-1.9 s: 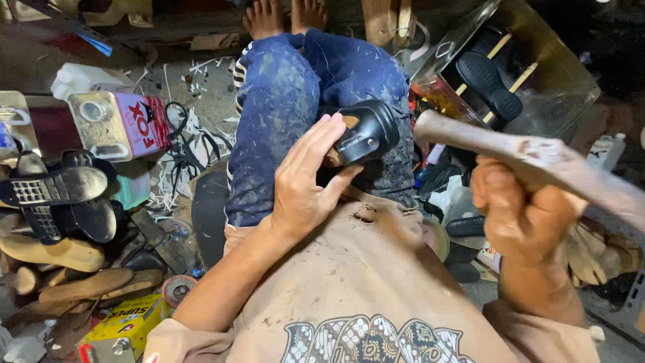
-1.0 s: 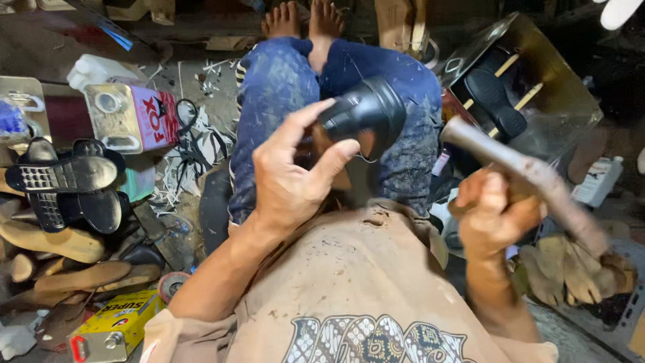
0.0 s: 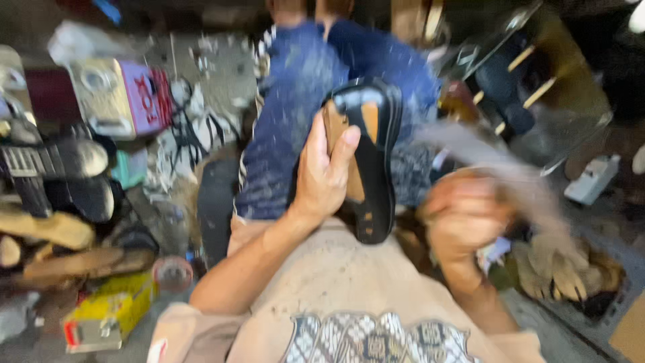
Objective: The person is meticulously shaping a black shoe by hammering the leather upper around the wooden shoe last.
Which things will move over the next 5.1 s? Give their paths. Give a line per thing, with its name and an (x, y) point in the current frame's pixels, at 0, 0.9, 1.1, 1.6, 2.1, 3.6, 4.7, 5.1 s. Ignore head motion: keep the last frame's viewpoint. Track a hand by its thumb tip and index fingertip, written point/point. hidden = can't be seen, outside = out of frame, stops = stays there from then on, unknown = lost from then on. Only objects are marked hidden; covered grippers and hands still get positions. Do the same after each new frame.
black shoe on wooden last: (365, 156) (354, 126) (353, 124) (355, 118) (357, 121) (360, 165) (351, 161) (357, 161)
cobbler's hammer: (489, 169) (475, 105) (470, 110) (506, 140) (531, 201) (520, 203) (540, 198) (562, 173)
left hand: (353, 137)/(343, 111) (364, 154)/(346, 124) (363, 148)/(346, 119) (367, 132)/(345, 107) (357, 108)/(343, 115) (393, 198)/(407, 152) (403, 191)/(413, 148) (406, 188)/(416, 150)
right hand: (476, 183)/(456, 199) (449, 121)/(443, 125) (447, 130)/(437, 136) (475, 158)/(467, 157) (489, 219)/(487, 219) (493, 211)/(484, 214) (493, 201)/(508, 179) (525, 182)/(521, 190)

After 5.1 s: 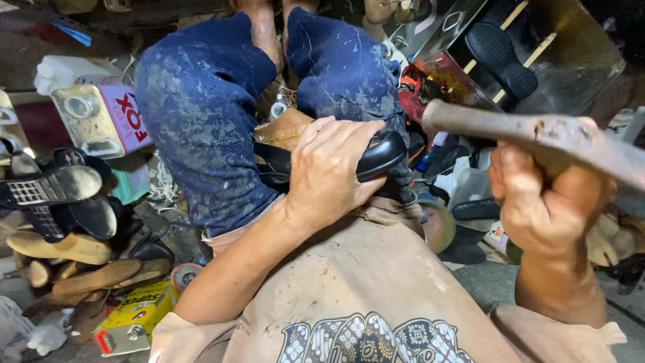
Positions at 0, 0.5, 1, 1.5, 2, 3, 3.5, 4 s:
black shoe on wooden last: (322, 151) (329, 147) (339, 148) (347, 151) (323, 204) (302, 217) (295, 202) (294, 195)
cobbler's hammer: (549, 136) (488, 157) (497, 164) (497, 149) (543, 220) (479, 233) (465, 220) (428, 207)
left hand: (380, 173)/(382, 132) (381, 167)/(384, 130) (383, 167)/(384, 133) (385, 169)/(383, 134) (368, 243)/(349, 192) (314, 281)/(319, 219) (316, 264)/(292, 217) (306, 266)/(281, 216)
right hand: (507, 152)/(506, 160) (453, 176)/(458, 151) (470, 170)/(465, 185) (478, 154)/(462, 166) (496, 235)/(497, 229) (431, 238)/(473, 252) (417, 236)/(418, 235) (398, 229)/(409, 217)

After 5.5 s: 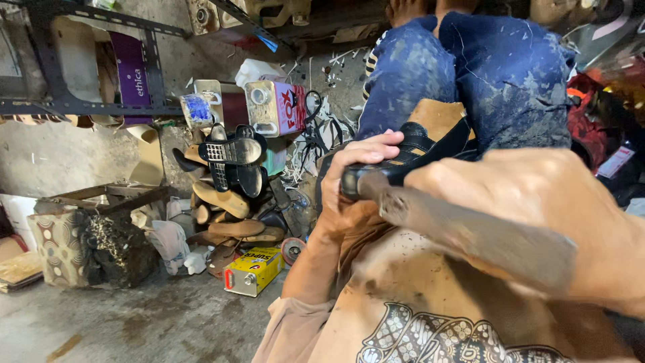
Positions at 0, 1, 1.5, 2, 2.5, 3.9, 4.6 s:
black shoe on wooden last: (413, 149) (398, 147) (396, 141) (389, 151) (480, 151) (460, 141) (496, 145)
cobbler's hammer: (443, 222) (467, 195) (439, 171) (521, 151) outside outside outside
left hand: (380, 214)/(379, 165) (343, 186)/(347, 146) (343, 184)/(345, 145) (352, 194)/(349, 146) (529, 184)/(544, 131) (528, 180)/(546, 121) (536, 168)/(543, 123)
right hand: (429, 238)/(448, 220) (448, 190)/(460, 192) (415, 175)/(414, 178) (521, 174)/(516, 157) outside outside (605, 237)/outside

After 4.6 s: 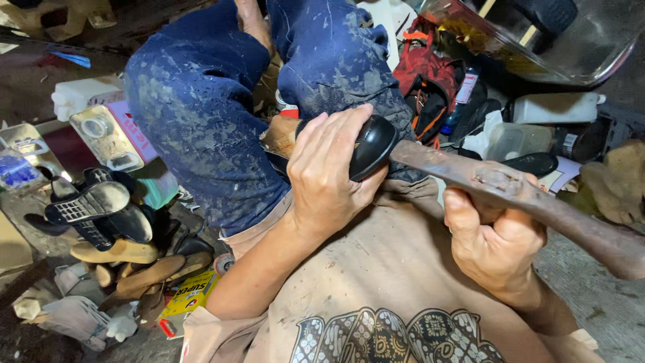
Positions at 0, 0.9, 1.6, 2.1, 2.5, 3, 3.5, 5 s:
black shoe on wooden last: (338, 146) (333, 144) (281, 208) (284, 212) (238, 241) (192, 227) (151, 214) (342, 240)
cobbler's hammer: (499, 186) (492, 157) (456, 187) (463, 229) (457, 133) (412, 167) (414, 130) hidden
left hand: (381, 158)/(369, 114) (379, 155)/(365, 115) (337, 226)/(294, 195) (338, 241)/(309, 205) (258, 283)/(230, 231) (136, 235)/(181, 174) (113, 231)/(130, 182) (327, 353)/(355, 354)
right hand: (453, 201)/(489, 178) (455, 182)/(476, 167) (459, 202)/(459, 170) (445, 268)/(442, 240) (439, 160)/(426, 169) (410, 187)/(422, 194) (415, 147)/(426, 158) (411, 181)/(375, 170)

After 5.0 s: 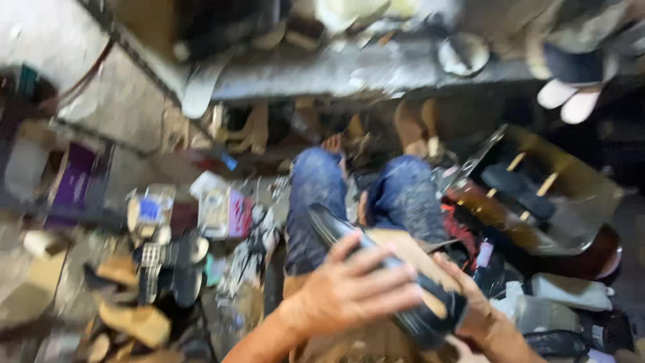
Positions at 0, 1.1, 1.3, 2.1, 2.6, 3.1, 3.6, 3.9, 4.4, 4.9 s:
black shoe on wooden last: (393, 274) outside hidden hidden hidden hidden hidden hidden hidden hidden
cobbler's hammer: hidden hidden hidden (408, 274) (414, 273) (403, 271) (405, 271) (398, 269) (401, 269) (427, 263)
left hand: (392, 297)/(412, 294) (340, 229)/(338, 210) (344, 231)/(344, 211) (385, 273)/(391, 255) (385, 272)/(390, 254) (376, 260)/(380, 244) (378, 261)/(379, 244) (366, 263)/(368, 247) (373, 260)/(378, 245) (372, 249)/(378, 238)
right hand: (440, 265)/(413, 257) outside outside (418, 278)/(414, 269) (417, 270)/(414, 262) (413, 269)/(411, 261) (419, 265)/(417, 255) (412, 269)/(408, 256) (411, 270)/(407, 258) (502, 211)/(495, 206)

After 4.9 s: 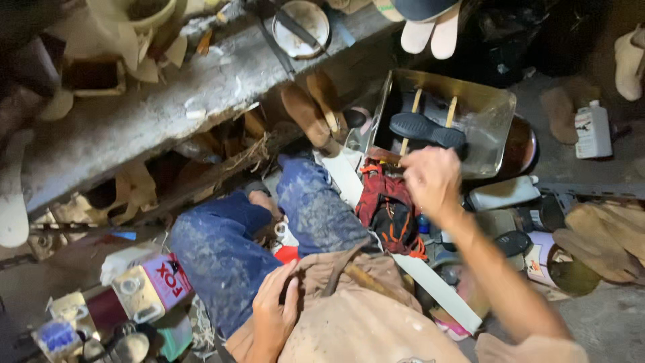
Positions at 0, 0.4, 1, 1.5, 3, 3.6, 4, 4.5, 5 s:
black rubber sole: (427, 131) (427, 131) (433, 143) (328, 254) (261, 247) (261, 254) (254, 258) (262, 262) (259, 265)
black shoe on wooden last: outside outside outside outside outside outside outside (315, 60) (300, 66)
left hand: (292, 284)/(295, 267) (244, 259)/(213, 251) (243, 251)/(206, 242) (243, 210)/(287, 175) (205, 244)/(223, 221) (194, 258)/(215, 229) stops
right hand: (411, 176)/(404, 171) (431, 157)/(436, 116) (436, 163)/(442, 135) (356, 237)/(319, 281) (292, 275)/(288, 233) outside outside (363, 104)/(318, 97) (346, 113)/(308, 104)

